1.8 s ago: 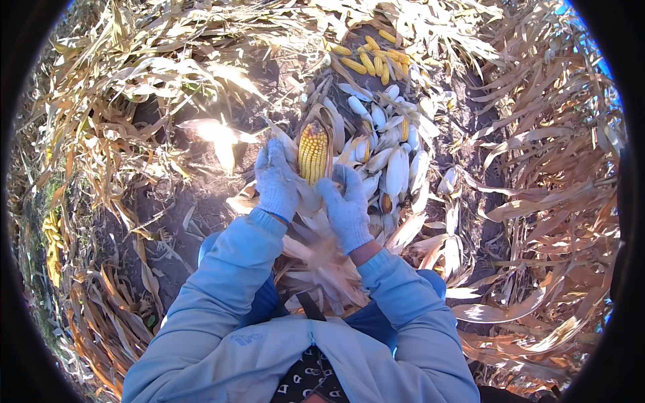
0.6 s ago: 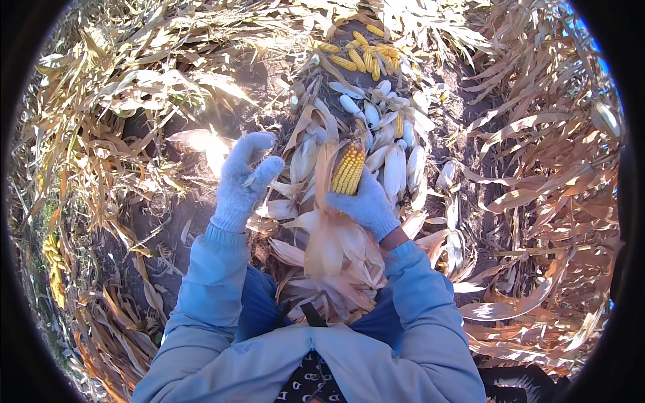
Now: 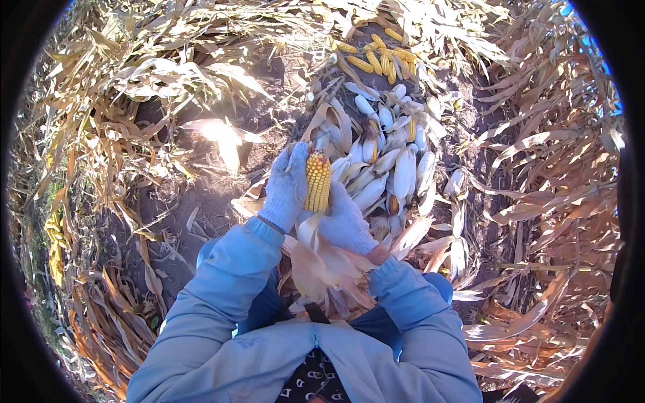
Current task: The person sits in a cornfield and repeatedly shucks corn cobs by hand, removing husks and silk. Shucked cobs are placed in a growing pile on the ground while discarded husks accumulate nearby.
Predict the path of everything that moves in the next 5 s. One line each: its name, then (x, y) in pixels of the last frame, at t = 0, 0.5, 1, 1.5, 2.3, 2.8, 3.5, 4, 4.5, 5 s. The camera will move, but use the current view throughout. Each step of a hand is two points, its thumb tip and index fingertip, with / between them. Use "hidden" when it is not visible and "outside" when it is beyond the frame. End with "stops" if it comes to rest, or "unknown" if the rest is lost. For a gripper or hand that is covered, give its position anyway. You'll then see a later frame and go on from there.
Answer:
plump yellow corn cob: (317, 183) (315, 179) (328, 170) (364, 180) (369, 175) (376, 184) (368, 177) (357, 167) (359, 168) (363, 163)
pale dry corn husk: (317, 247) (321, 239) (324, 232) (336, 222) (339, 234) (357, 248) (363, 249) (341, 241) (336, 245) (344, 242)
left hand: (301, 146)/(309, 148) (281, 148)/(294, 154) (286, 145)/(294, 151) (258, 131)/(272, 140) (352, 221)/(351, 172) (362, 242)/(369, 209) (359, 238)/(363, 208) (325, 210)/(318, 196) (338, 221)/(354, 217) (342, 228)/(343, 214)
right hand: (306, 214)/(323, 185) (305, 206)/(325, 180) (323, 187)/(331, 169) (370, 164)/(365, 160) (357, 172)/(370, 157) (371, 174)/(376, 158) (368, 168)/(369, 148) (349, 173)/(358, 155) (347, 174)/(363, 159) (349, 167)/(363, 150)

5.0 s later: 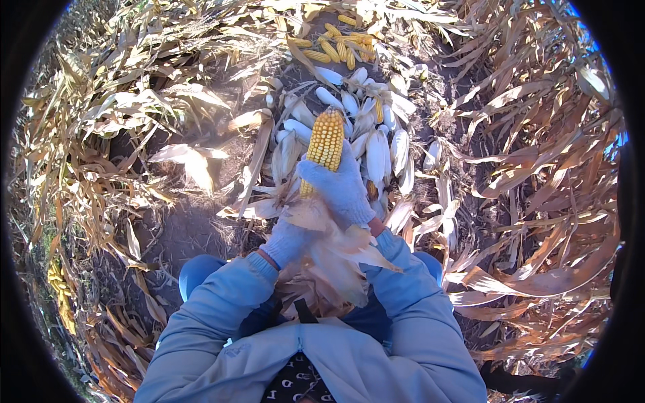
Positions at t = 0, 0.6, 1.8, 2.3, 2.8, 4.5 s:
plump yellow corn cob: (324, 154) (261, 212) (306, 186) (272, 173) (291, 236) (359, 62)
pale dry corn husk: (324, 237) (307, 275) (203, 234) stops
left hand: (320, 224)/(318, 210) (333, 237)/(332, 230) (330, 212)/(319, 185) (275, 169)/(277, 165) (213, 151)/(217, 143) (246, 149)/(262, 149)
right hand: (302, 163)/(315, 143) (255, 224)/(264, 189) (330, 173)/(317, 170) (291, 199)/(292, 185) (281, 233)/(275, 239) (340, 182)/(356, 187)

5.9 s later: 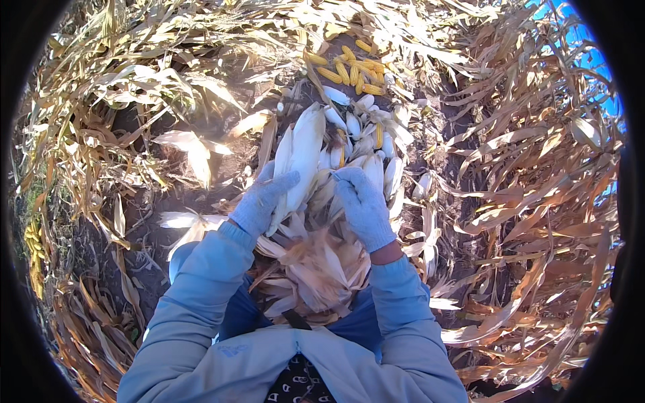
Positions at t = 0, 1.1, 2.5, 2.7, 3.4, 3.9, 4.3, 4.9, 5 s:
long corn cob with dark silk: (303, 156) (328, 180) (320, 186) (317, 176) (289, 195) (288, 195) (286, 195) (307, 184) (309, 186)
large pale corn husk: (300, 164) (321, 188) (314, 192) (313, 184) (292, 203) (290, 203) (286, 204) (302, 192) (304, 194)
left hand: (297, 179)/(293, 162) (304, 191)/(309, 183) (310, 209)/(317, 183) (301, 202)/(310, 179) (281, 172)/(286, 163) (265, 163)/(278, 159) (275, 172)/(275, 159) (258, 153)/(269, 156) (260, 152)/(269, 155)
right hand: (343, 185)/(341, 176) (342, 194)/(335, 189) (359, 186)/(355, 177) (312, 224)/(306, 196) (287, 242)/(296, 213) (283, 239)/(298, 211) (282, 241)/(294, 214) (282, 228)/(288, 205) (284, 224)/(287, 205)

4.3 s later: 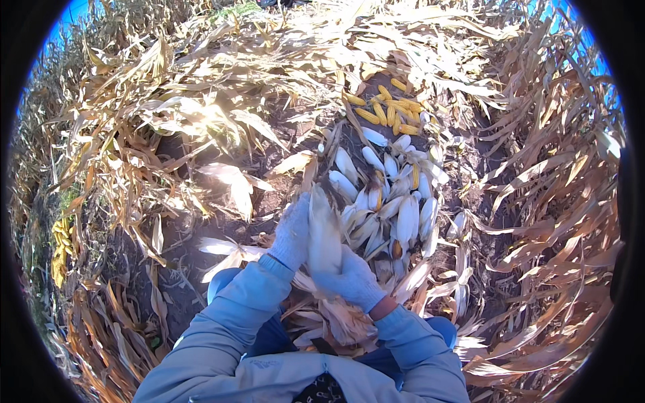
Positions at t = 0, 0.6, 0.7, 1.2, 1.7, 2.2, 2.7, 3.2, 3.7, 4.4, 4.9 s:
long corn cob with dark silk: (324, 234) (343, 225) (346, 226) (332, 230) (332, 232) (330, 231) (325, 234) (326, 230) (343, 230) (354, 237) (389, 221)
large pale corn husk: (324, 242) (339, 231) (341, 233) (333, 237) (333, 240) (333, 238) (327, 243) (327, 240) (329, 237) (331, 251) (357, 234)
left hand: (315, 211)/(315, 198) (299, 192)/(309, 196) (301, 191)/(309, 195) (323, 195)/(324, 186) (305, 192)/(310, 186) (316, 190)/(320, 192) (291, 189)/(304, 185) (293, 193)/(302, 190) (305, 194)/(316, 193) (311, 194)/(331, 204) (335, 278)/(356, 266)
right hand: (317, 275)/(330, 251) (318, 263)/(325, 242) (320, 260)/(324, 242) (320, 256)/(340, 242) (323, 263)/(341, 249) (325, 263)/(347, 250) (321, 274)/(336, 247) (315, 268)/(326, 245) (328, 236)/(336, 223) (342, 233)/(330, 236) (392, 210)/(393, 207)

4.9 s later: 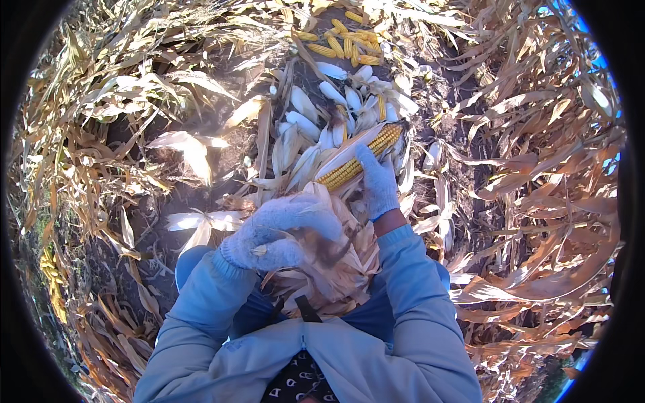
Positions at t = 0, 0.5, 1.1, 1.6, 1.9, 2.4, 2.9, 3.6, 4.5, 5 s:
long corn cob with dark silk: (358, 159) (301, 193) (304, 200) (294, 184) (314, 176) (342, 167) (340, 170) (351, 173) (313, 217) (334, 184)
large pale corn husk: (324, 179) (310, 239) (311, 243) (296, 216) (299, 203) (275, 183) (294, 176) (277, 175) (258, 169) (324, 140)
left hand: (302, 248)/(326, 225) (309, 174)/(303, 148) (283, 150)/(291, 151) (265, 146)/(269, 147) (262, 151)/(276, 154) (200, 139)/(213, 136) (262, 154)/(251, 133) (326, 200)/(312, 176) (290, 197)/(300, 189) (322, 191)/(316, 175)
right hand: (360, 147)/(361, 144) (296, 211)/(298, 181) (293, 224)/(293, 194) (289, 202)/(303, 175) (303, 187)/(307, 166) (364, 151)/(361, 149) (340, 159)/(351, 146) (357, 161)/(366, 147) (312, 231)/(321, 206) (328, 187)/(324, 184)

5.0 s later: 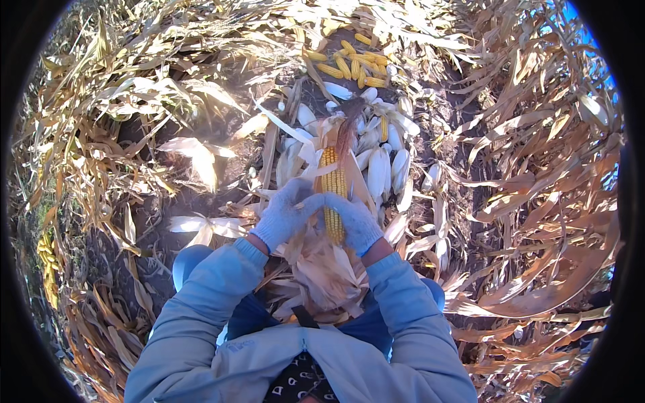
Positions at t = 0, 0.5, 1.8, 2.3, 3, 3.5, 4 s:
long corn cob with dark silk: (333, 195) (294, 210) (324, 222) (304, 217) (358, 63) hidden hidden
large pale corn husk: (328, 156) (254, 164) (271, 190) (163, 216) stops
left hand: (321, 202)/(317, 187) (275, 161)/(279, 162) (254, 158)/(274, 171) (135, 156)/(162, 146) (174, 135)/(195, 133) (184, 130)/(204, 127) (200, 126)/(218, 124)
right hand: (327, 198)/(324, 196) (291, 240)/(298, 193) (321, 225)/(316, 202) (298, 225)/(297, 226) (352, 130)/(345, 127) (328, 183)/(323, 183) (331, 183)/(333, 181)

